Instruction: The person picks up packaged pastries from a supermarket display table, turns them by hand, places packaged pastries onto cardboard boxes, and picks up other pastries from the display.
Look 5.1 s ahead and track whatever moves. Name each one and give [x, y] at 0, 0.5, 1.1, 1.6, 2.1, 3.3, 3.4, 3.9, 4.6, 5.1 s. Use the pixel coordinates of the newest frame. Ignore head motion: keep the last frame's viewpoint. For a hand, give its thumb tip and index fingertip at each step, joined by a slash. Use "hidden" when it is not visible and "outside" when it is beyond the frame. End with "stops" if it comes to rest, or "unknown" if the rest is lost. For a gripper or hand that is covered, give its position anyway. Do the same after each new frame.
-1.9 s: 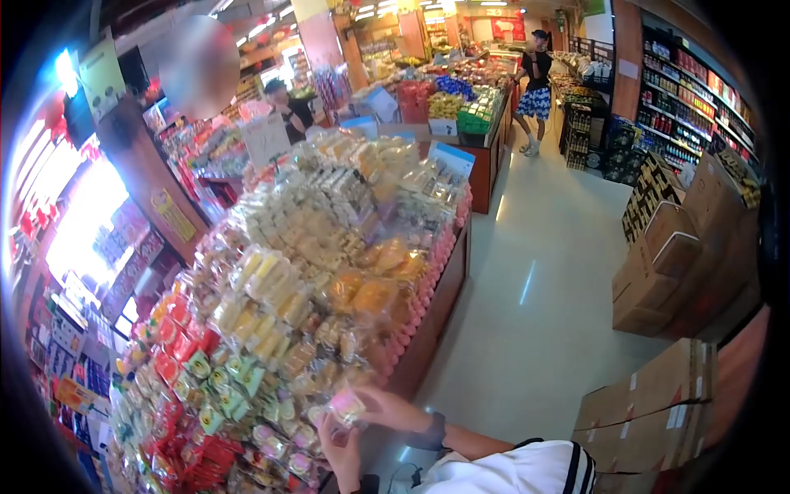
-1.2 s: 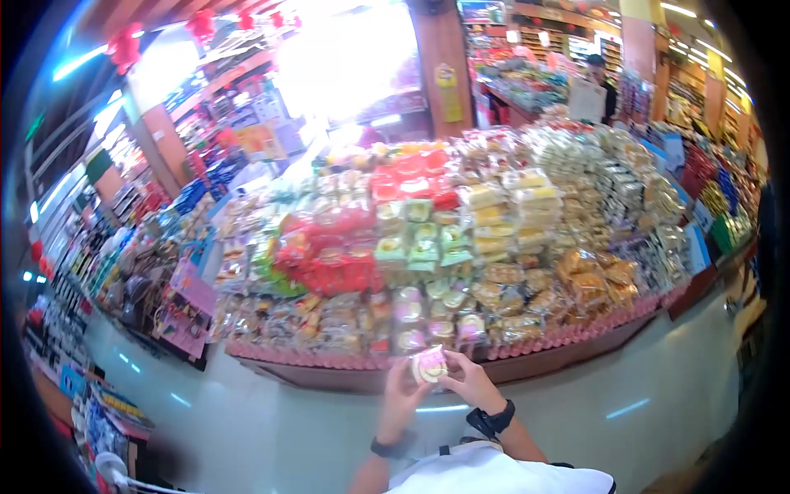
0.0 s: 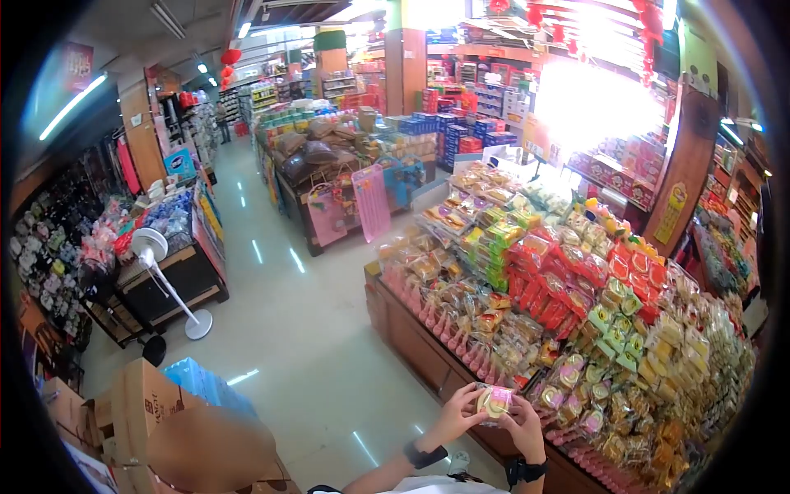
round swirl pastry in clear wrapper with pink label: [495, 403] [513, 385] [483, 404] [408, 458] outside [241, 474] [236, 474] outside hidden hidden
left hand: [487, 414]/[483, 389] [514, 394]/[502, 379] [483, 416]/[468, 403] [406, 471]/[391, 456] outside [247, 488]/[232, 485] [244, 487]/[228, 485] outside unknown
right hand: [501, 417]/[512, 397] [527, 394]/[528, 377] [501, 409]/[495, 391] [429, 465]/[421, 442] outside/[348, 483] [249, 470]/[233, 461] [245, 470]/[228, 461] [209, 491]/[194, 482] outside outside

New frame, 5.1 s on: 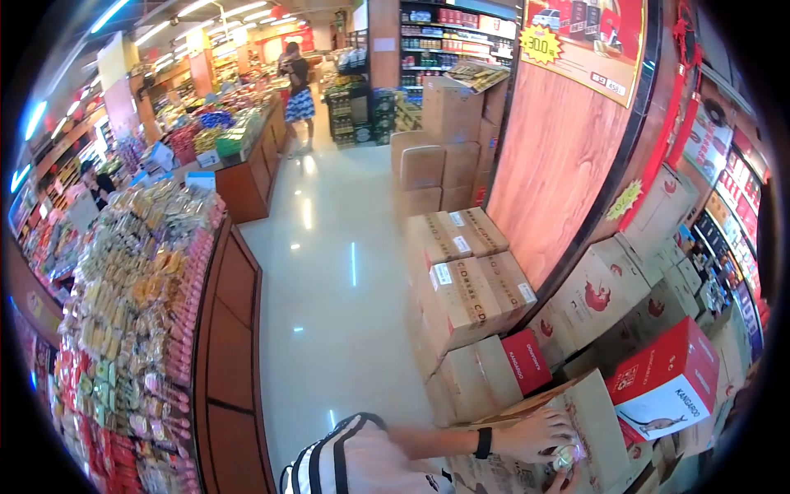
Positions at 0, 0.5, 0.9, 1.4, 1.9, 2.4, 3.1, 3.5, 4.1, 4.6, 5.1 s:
left hand: [553, 458]/[570, 441] [552, 456]/[570, 444] [551, 457]/[568, 444] [551, 458]/[566, 448] [547, 457]/[564, 444] [482, 460]/[496, 451] [387, 479]/[392, 477] [345, 492]/[351, 490] [347, 482]/[355, 481] [350, 447]/[357, 447] [310, 493]/outside
right hand: [563, 468]/[572, 463] [568, 464]/[579, 460] [574, 463]/[587, 457] [572, 469]/[588, 458] [577, 468]/[589, 462] [510, 490]/[526, 486] outside outside outside outside [119, 458]/[115, 462]

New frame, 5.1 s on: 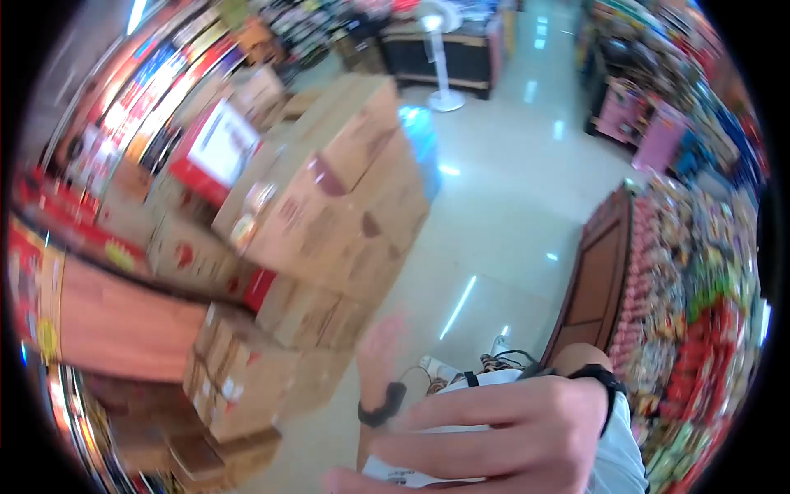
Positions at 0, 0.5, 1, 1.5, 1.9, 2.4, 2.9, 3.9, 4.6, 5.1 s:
round swirl pastry in clear wrapper with pink label: hidden hidden [595, 459] [595, 459] [595, 459] [595, 459] [595, 459] [579, 485] outside outside
left hand: [390, 326]/[395, 319] [498, 291]/[501, 285] [590, 303]/[585, 295] [556, 326]/[561, 319] [539, 384]/[548, 378] [555, 476]/[563, 468] outside/[566, 490] outside outside outside
right hand: outside [634, 288]/[632, 270] [652, 337]/[653, 333] [585, 426]/[591, 421] [553, 461]/[558, 458] outside outside [573, 486]/[575, 486] outside outside

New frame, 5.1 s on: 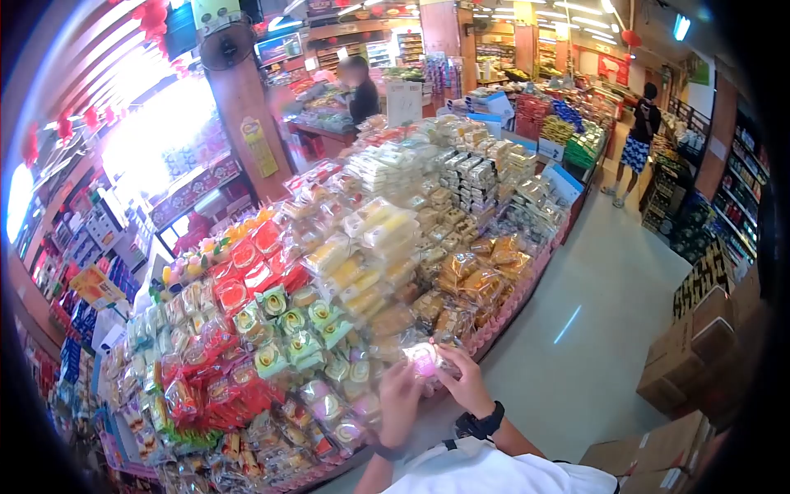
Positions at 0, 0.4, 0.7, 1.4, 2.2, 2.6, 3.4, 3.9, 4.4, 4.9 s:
round swirl pastry in clear wrapper with pink label: [422, 359] [444, 357] [436, 373] outside outside outside outside hidden hidden hidden
left hand: [419, 380]/[414, 366] [448, 370]/[439, 361] [449, 389]/[425, 380] outside outside outside unknown
right hand: [435, 371]/[439, 350] [467, 363]/[465, 344] [463, 376]/[457, 358] outside outside outside unknown

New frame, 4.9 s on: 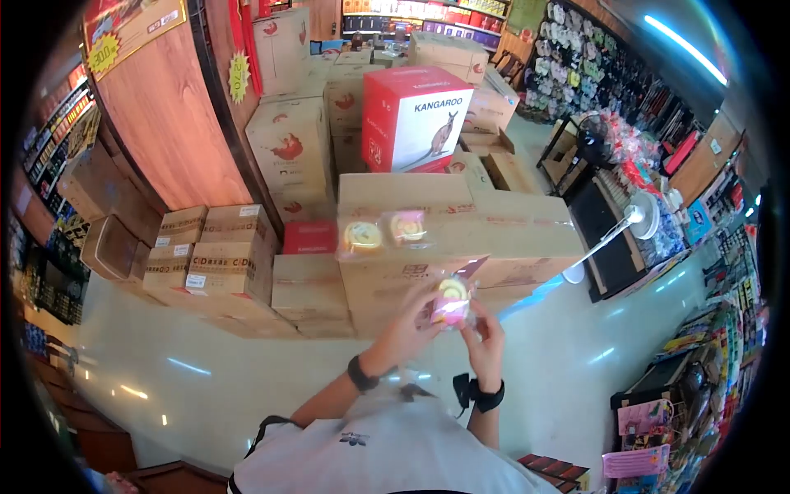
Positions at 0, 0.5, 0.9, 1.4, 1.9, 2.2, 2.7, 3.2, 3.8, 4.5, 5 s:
round swirl pastry in clear wrapper with pink label: [451, 303] [445, 232] stops
left hand: [446, 324]/[442, 291] [449, 244]/[441, 216] [446, 244]/[441, 223] [434, 287]/[431, 270] [394, 350]/[398, 339] [429, 386]/[436, 375] [499, 477]/[506, 469] outside outside outside outside
right hand: [459, 323]/[469, 304] [461, 243]/[462, 228] [462, 240]/[465, 221] [487, 273]/[490, 262] [450, 367]/[456, 358] [473, 407]/[479, 396] [510, 493]/[518, 487] outside outside outside outside

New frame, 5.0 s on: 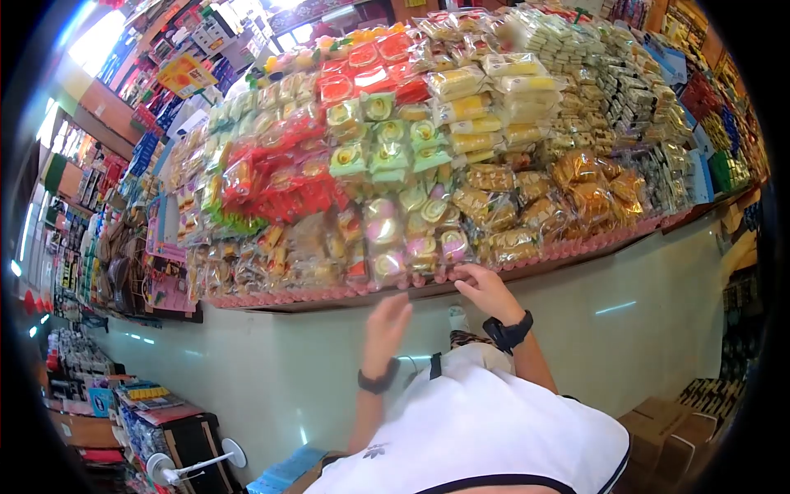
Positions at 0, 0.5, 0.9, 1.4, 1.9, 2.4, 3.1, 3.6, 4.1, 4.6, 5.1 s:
yellow swirl pastry in clear wrapper: [422, 252] [421, 245] [419, 238] [400, 243] [425, 228] [370, 273] [297, 432] [298, 454] [273, 453] [252, 401] [258, 447]
left hand: [408, 308]/[403, 295] [442, 230]/[427, 210] [408, 228]/[410, 222] [373, 261]/[376, 248] [418, 249]/[405, 221] [374, 305]/[347, 284] [311, 468]/[283, 464] [310, 490]/[285, 483] [281, 478]/[265, 479] [248, 423]/[236, 422] [264, 472]/[250, 475]
right hand: [456, 284]/[455, 270] [508, 253]/[508, 243] [437, 248]/[449, 233] [398, 250]/[415, 234] [437, 237]/[444, 216] [387, 282]/[381, 255] [303, 454]/[284, 435] [301, 473]/[284, 457] [264, 462]/[253, 452] [238, 403]/[231, 397] [250, 451]/[244, 450]

